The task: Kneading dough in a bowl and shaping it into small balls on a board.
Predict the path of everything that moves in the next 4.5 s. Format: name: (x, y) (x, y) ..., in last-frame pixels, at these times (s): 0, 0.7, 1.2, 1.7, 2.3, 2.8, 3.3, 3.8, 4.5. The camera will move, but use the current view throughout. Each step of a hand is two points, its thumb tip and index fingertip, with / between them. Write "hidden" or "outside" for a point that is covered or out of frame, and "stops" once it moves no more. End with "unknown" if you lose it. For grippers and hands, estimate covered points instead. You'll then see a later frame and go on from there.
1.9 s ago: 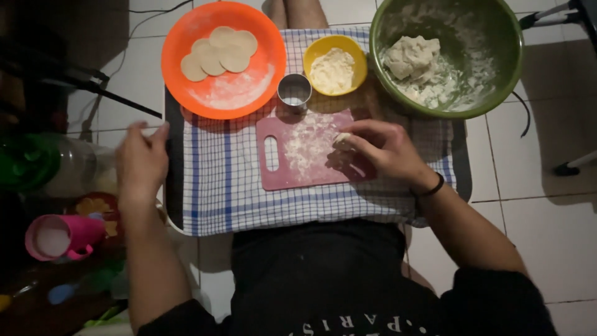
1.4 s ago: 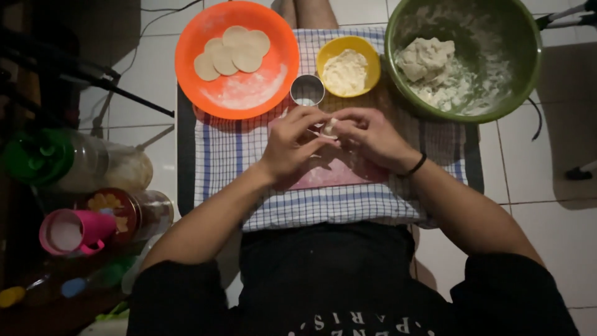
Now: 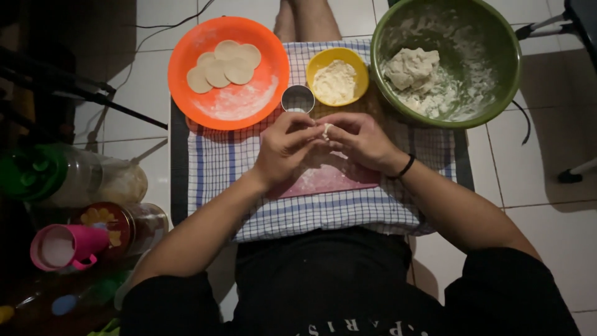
right hand: (326, 128)/(320, 120) (334, 121)/(328, 116) (327, 124)/(319, 121) (327, 129)/(323, 117) (323, 128)/(317, 118) (332, 121)/(324, 117) (328, 123)/(320, 121) (327, 126)/(321, 121) (325, 142)/(314, 124)

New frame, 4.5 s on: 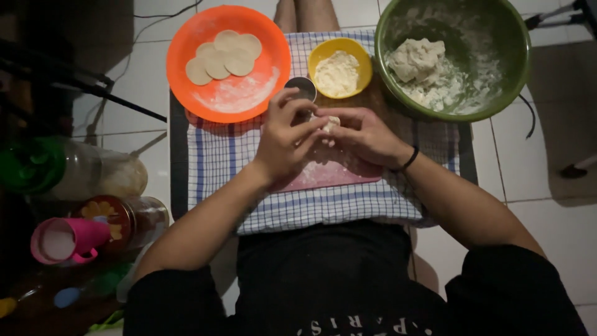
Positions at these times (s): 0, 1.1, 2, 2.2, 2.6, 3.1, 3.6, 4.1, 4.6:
small piece of dough: (331, 124) (323, 125) hidden hidden hidden (330, 125) (323, 122) (320, 130) (319, 138)
green mixing bowl: (452, 51) (452, 51) (452, 51) (450, 49) (454, 31) (459, 38) stops
left hand: (328, 129)/(329, 118) (317, 113)/(305, 116) (402, 96)/(399, 97) (408, 90)/(401, 92) (410, 79)/(406, 78) (315, 106)/(316, 106) (318, 124)/(324, 107) (321, 139)/(321, 122) (325, 147)/(323, 129)
right hand: (326, 133)/(315, 115) (326, 123)/(317, 113) (333, 137)/(325, 123) (335, 132)/(329, 111) (331, 131)/(327, 113) (329, 125)/(318, 128) (326, 127)/(315, 107) (327, 135)/(314, 111) (323, 132)/(311, 116)

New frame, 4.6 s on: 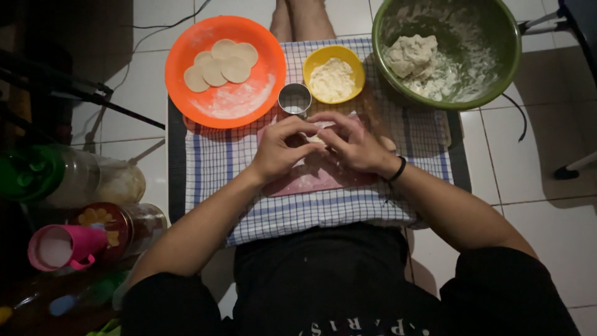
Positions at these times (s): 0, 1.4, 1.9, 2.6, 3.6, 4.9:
small piece of dough: (317, 140) hidden hidden hidden (328, 137) (332, 128)
left hand: (323, 149)/(321, 131) (265, 116)/(254, 98) (239, 129)/(231, 121) (328, 125)/(337, 112) (321, 125)/(330, 109) (325, 124)/(332, 103)
right hand: (321, 134)/(309, 119) (349, 132)/(345, 116) (376, 130)/(396, 129) (325, 147)/(319, 132) (329, 146)/(316, 128) (324, 135)/(318, 133)

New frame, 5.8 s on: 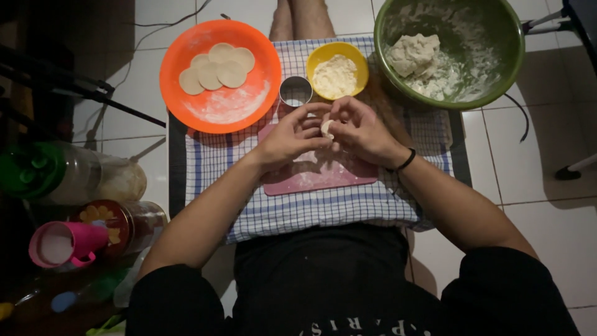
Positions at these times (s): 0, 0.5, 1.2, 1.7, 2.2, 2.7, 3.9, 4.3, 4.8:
left hand: (331, 146)/(330, 103) (329, 141)/(327, 105) (330, 143)/(334, 115) (330, 141)/(339, 121) (330, 141)/(340, 121) (333, 149)/(341, 123) (331, 149)/(337, 129) (328, 144)/(336, 120) (329, 143)/(335, 119)
right hand: (327, 124)/(331, 110) (335, 120)/(325, 113) (334, 90)/(335, 83) (340, 75)/(338, 76) (341, 91)/(337, 96) (337, 132)/(335, 127) (347, 102)/(349, 96) (359, 118)/(344, 106) (358, 129)/(346, 114)

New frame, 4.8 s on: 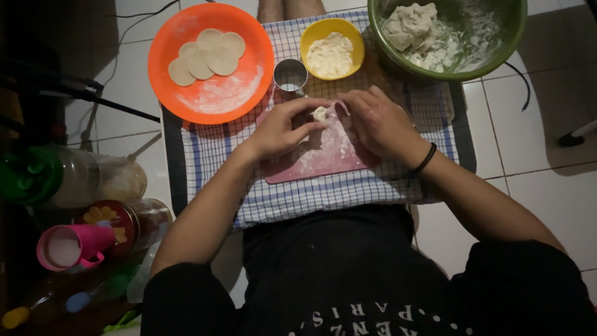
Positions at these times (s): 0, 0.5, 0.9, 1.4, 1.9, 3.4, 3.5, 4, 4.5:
left hand: (324, 131)/(329, 106) (325, 128)/(327, 107) (319, 123)/(327, 101) (323, 128)/(324, 106) (323, 123)/(322, 103) (322, 120)/(316, 112) (323, 119)/(318, 113) (313, 109)/(307, 103) (318, 120)/(314, 114)
right hand: (354, 114)/(340, 99) (320, 110)/(321, 98) (316, 114)/(320, 93) (315, 116)/(313, 97) (327, 100)/(314, 87) (319, 111)/(315, 105) (319, 111)/(315, 105) (322, 98)/(319, 95) (313, 113)/(313, 108)

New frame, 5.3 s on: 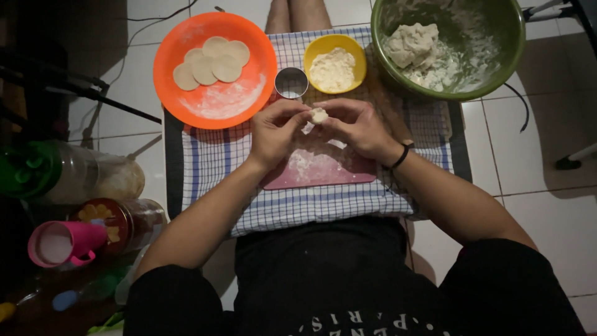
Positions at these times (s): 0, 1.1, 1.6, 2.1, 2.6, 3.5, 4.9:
left hand: (314, 114)/(312, 109) (323, 128)/(318, 105) (320, 122)/(317, 110) (320, 128)/(324, 114) (322, 133)/(326, 117) (316, 118)/(317, 107) (321, 129)/(324, 112)

